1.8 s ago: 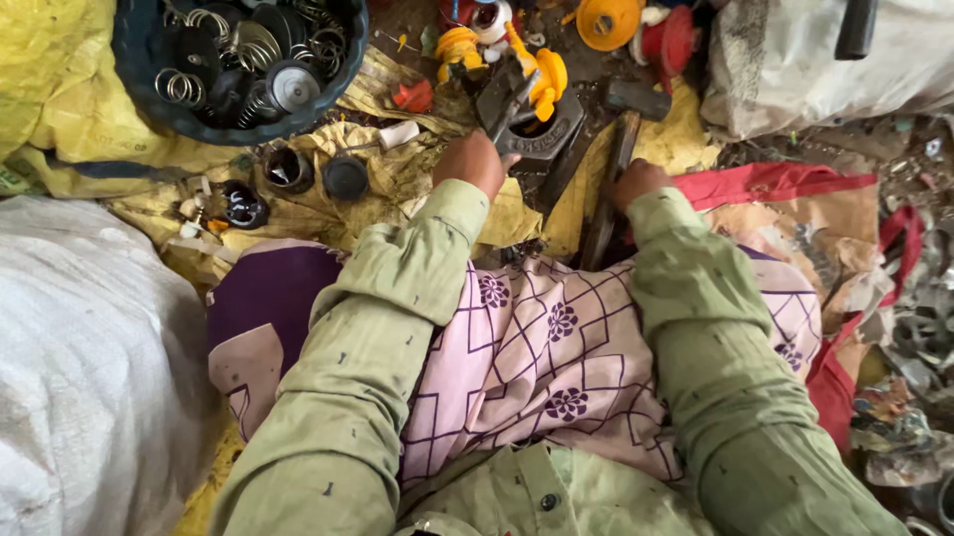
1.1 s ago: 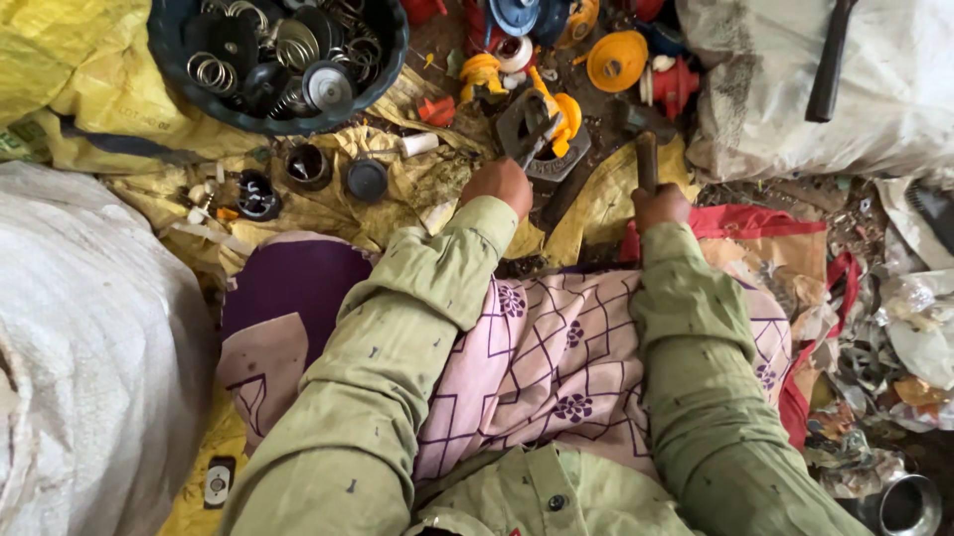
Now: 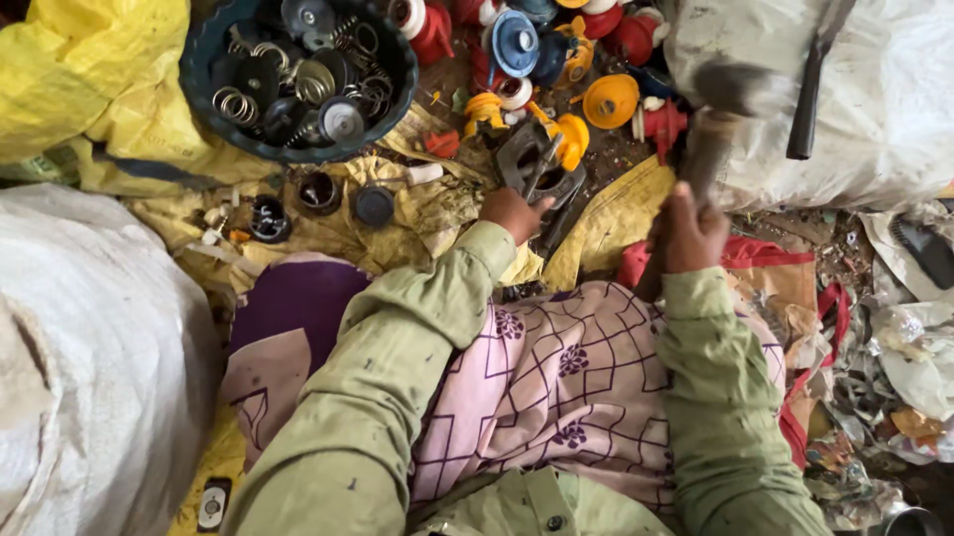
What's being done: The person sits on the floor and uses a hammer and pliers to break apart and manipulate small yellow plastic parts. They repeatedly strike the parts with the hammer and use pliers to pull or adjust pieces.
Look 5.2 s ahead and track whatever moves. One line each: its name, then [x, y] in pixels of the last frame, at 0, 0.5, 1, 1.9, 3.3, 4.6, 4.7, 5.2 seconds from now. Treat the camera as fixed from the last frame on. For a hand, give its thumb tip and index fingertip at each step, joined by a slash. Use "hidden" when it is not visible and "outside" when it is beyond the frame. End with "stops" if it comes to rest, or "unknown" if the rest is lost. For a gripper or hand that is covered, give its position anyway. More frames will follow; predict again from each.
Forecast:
wooden-handled hammer: [704, 156] [721, 167] [700, 159] [909, 182] [611, 175] [937, 144] [607, 170] outside
left hand: [551, 202]/[520, 218] [544, 208]/[521, 212] [526, 204]/[523, 206] [520, 194]/[516, 193] [536, 213]/[517, 202] [522, 201]/[519, 205] stops
right hand: [682, 189]/[671, 209] [683, 200]/[664, 210] [680, 195]/[659, 217] [880, 208]/[790, 184] [613, 202]/[606, 233] [688, 167]/[682, 175] [605, 186]/[622, 202] [788, 206]/[743, 215]

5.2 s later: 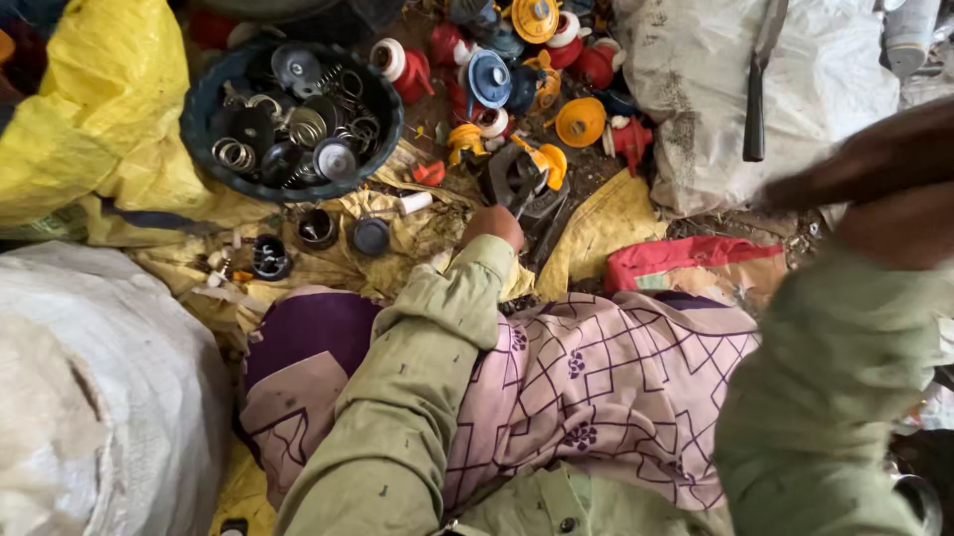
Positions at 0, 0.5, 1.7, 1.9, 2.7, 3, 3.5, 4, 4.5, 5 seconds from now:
wooden-handled hammer: [894, 164] [560, 171] [672, 175] [627, 220] [611, 234] stops
dark metal pliers: [528, 197] [518, 185] [531, 206] [519, 212] [467, 282] stops
yellow plastic valve part with metal ring: [549, 164] [530, 143] [259, 154] [259, 154] [267, 163] [248, 160] [233, 85] [559, 253] [586, 272] [616, 250]
left hand: [506, 222]/[504, 227] [511, 223]/[504, 222] [528, 227]/[508, 227] [524, 226]/[499, 223] [311, 188]/[272, 180] [293, 183]/[269, 185] [258, 137]/[242, 132] [525, 216]/[528, 225] [631, 338]/[644, 322] [458, 276]/[437, 263]
right hand: [736, 202]/[701, 214] [578, 206]/[584, 240] [664, 198]/[646, 231] [627, 225]/[614, 239] [599, 240]/[612, 233] [602, 237]/[604, 235] [593, 242]/[592, 242] [601, 234]/[580, 241] [595, 234]/[561, 256] [661, 211]/[601, 221]

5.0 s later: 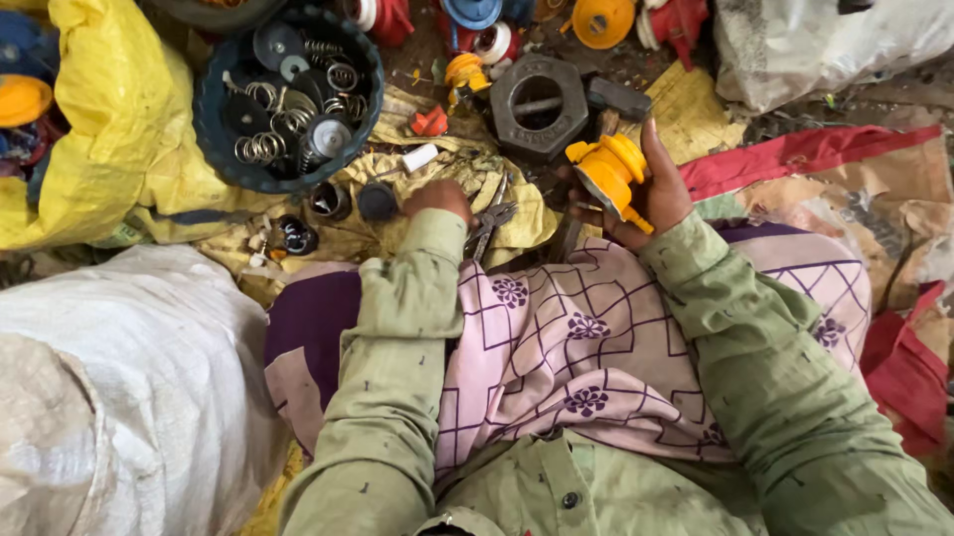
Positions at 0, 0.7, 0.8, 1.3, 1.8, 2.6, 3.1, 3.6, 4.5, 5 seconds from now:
wooden-handled hammer: [605, 125] [605, 125] [605, 125] [605, 125] [605, 125] [572, 155] [577, 151] [501, 151] [526, 146] [720, 96]
dark metal pliers: [480, 229] [510, 191] [519, 186] [560, 198] [562, 194] [457, 160] [461, 160] [466, 155] [479, 157] [473, 162]
yellow plastic valve part with metal ring: [610, 177] [628, 165] [631, 163] [624, 161] [624, 149] [484, 122] [483, 120] [484, 119] [493, 110] [495, 119]
left hand: [472, 220]/[452, 209] [500, 226]/[484, 204] [510, 231]/[503, 211] [553, 222]/[550, 219] [580, 241]/[527, 242] [470, 200]/[447, 196] [461, 189]/[450, 189] [463, 187]/[458, 189] [458, 181]/[461, 187] [456, 184]/[463, 191]
right hand: [658, 118]/[583, 145] [676, 122]/[611, 134] [677, 121]/[616, 134] [667, 120]/[618, 128] [681, 113]/[619, 122] [570, 173]/[588, 177] [581, 160]/[591, 153] [533, 157]/[554, 151] [541, 173]/[562, 185] [774, 80]/[759, 54]

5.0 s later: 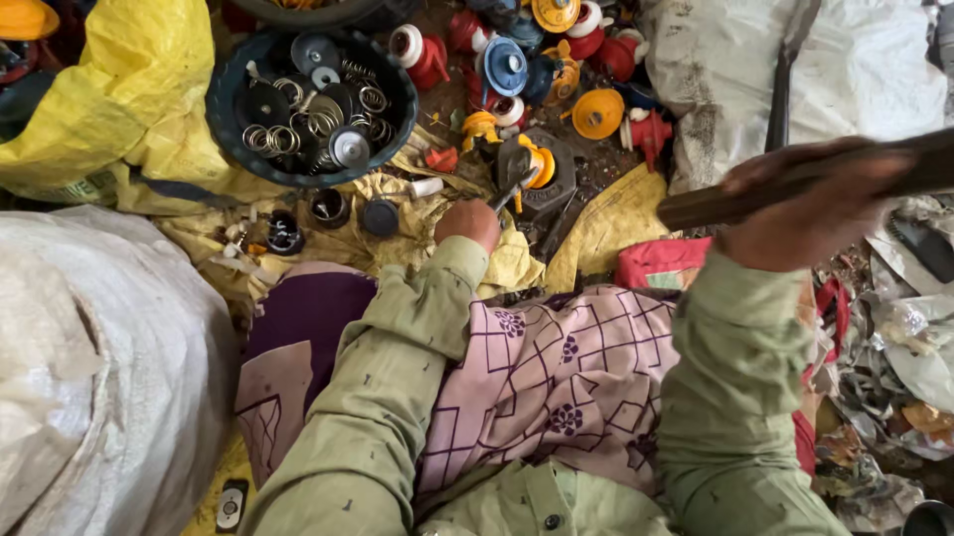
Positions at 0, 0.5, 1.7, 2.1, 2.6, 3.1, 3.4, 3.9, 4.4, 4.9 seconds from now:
wooden-handled hammer: [850, 171] [691, 158] [888, 139] [598, 179] [677, 162] [677, 177] [636, 228] [636, 234] [634, 228] [640, 224]
dark metal pliers: [507, 197] [515, 191] [528, 185] [532, 183] [536, 191] [499, 191] [510, 198] [544, 209] [549, 188] [538, 181]
yellow plastic valve part with metal ring: [534, 165] [542, 158] [547, 151] [547, 142] [553, 154] [547, 162] [547, 162] [561, 166] [559, 147] [548, 140]
left hand: [485, 213]/[484, 221] [486, 209]/[483, 218] [543, 220]/[517, 226] [543, 226]/[518, 225] [537, 234]/[510, 229] [506, 196]/[486, 225] [517, 207]/[514, 227] [551, 200]/[559, 215] [565, 220]/[530, 226] [550, 223]/[511, 214]
right hand: [830, 178]/[802, 162] [650, 199]/[653, 194] [824, 153]/[777, 149] [592, 213]/[604, 237] [617, 178]/[627, 179] [640, 214]/[660, 204] [619, 253]/[655, 241] [615, 255]/[651, 243] [615, 255]/[647, 243] [622, 246]/[634, 246]

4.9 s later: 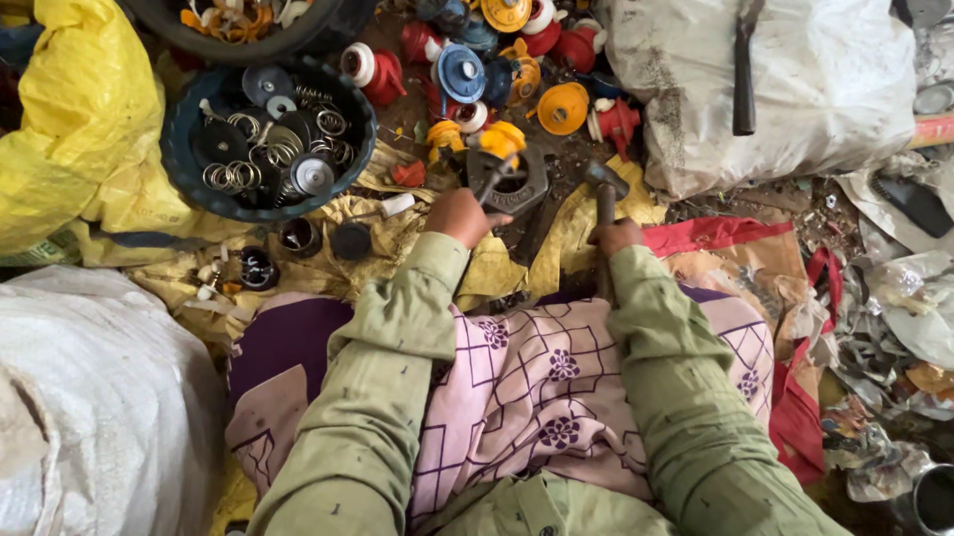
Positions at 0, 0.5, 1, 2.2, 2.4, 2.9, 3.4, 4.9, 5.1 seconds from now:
wooden-handled hammer: [605, 211] [649, 140] [612, 158] [574, 150] [709, 76] [596, 142] [649, 233] [592, 228] [603, 222]
dark metal pliers: [492, 183] [504, 182] [501, 180] [500, 174] [504, 173] [496, 190] [534, 209] [506, 261] [506, 261]
yellow plastic valve part with metal ring: [501, 141] [518, 151] [517, 146] [530, 138] [536, 135] [552, 115] [552, 115] [446, 192] [439, 174]
left hand: [510, 224]/[472, 219] [501, 224]/[480, 209] [496, 218]/[480, 208] [503, 217]/[486, 206] [507, 218]/[489, 206] [498, 207]/[483, 199] [527, 240]/[499, 227] [480, 185]/[452, 175] [478, 184]/[435, 160]
right hand: [591, 236]/[604, 234] [622, 175]/[617, 170] [592, 187]/[595, 195] [563, 176]/[576, 201] [639, 140]/[627, 154] [582, 163]/[590, 195] [639, 210]/[631, 234] [601, 197]/[595, 201] [596, 203]/[596, 209]

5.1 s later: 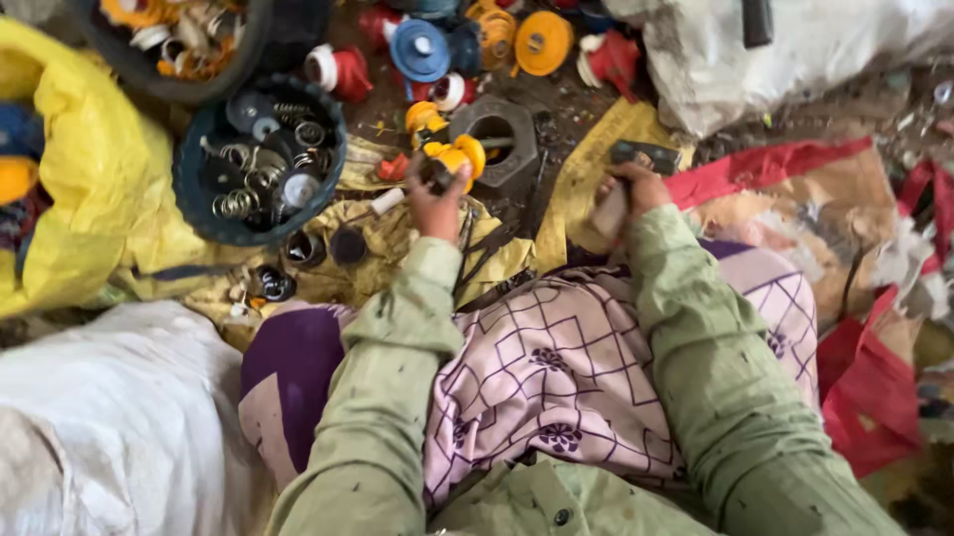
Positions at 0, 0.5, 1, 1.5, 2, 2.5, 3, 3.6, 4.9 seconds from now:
wooden-handled hammer: [623, 186] [551, 139] [549, 149] [550, 158] [555, 167] [553, 159] [520, 180] [523, 176] [550, 152]
yellow plastic valve part with metal ring: [453, 161] [497, 164] [503, 161] [499, 167] stops
left hand: [468, 173]/[426, 156] [503, 188]/[479, 175] [507, 189]/[467, 159] [509, 195]/[480, 172] [504, 194]/[466, 156] [507, 184]/[480, 164] [495, 188]/[473, 175] [489, 180]/[468, 168] [489, 180]/[475, 177]
right hand: [612, 166]/[614, 172] [546, 187]/[570, 134] [545, 199]/[569, 146] [545, 197]/[568, 155] [547, 195]/[561, 173] [546, 191]/[566, 160] [521, 214]/[535, 176] [521, 209]/[536, 173] [536, 190]/[552, 153]

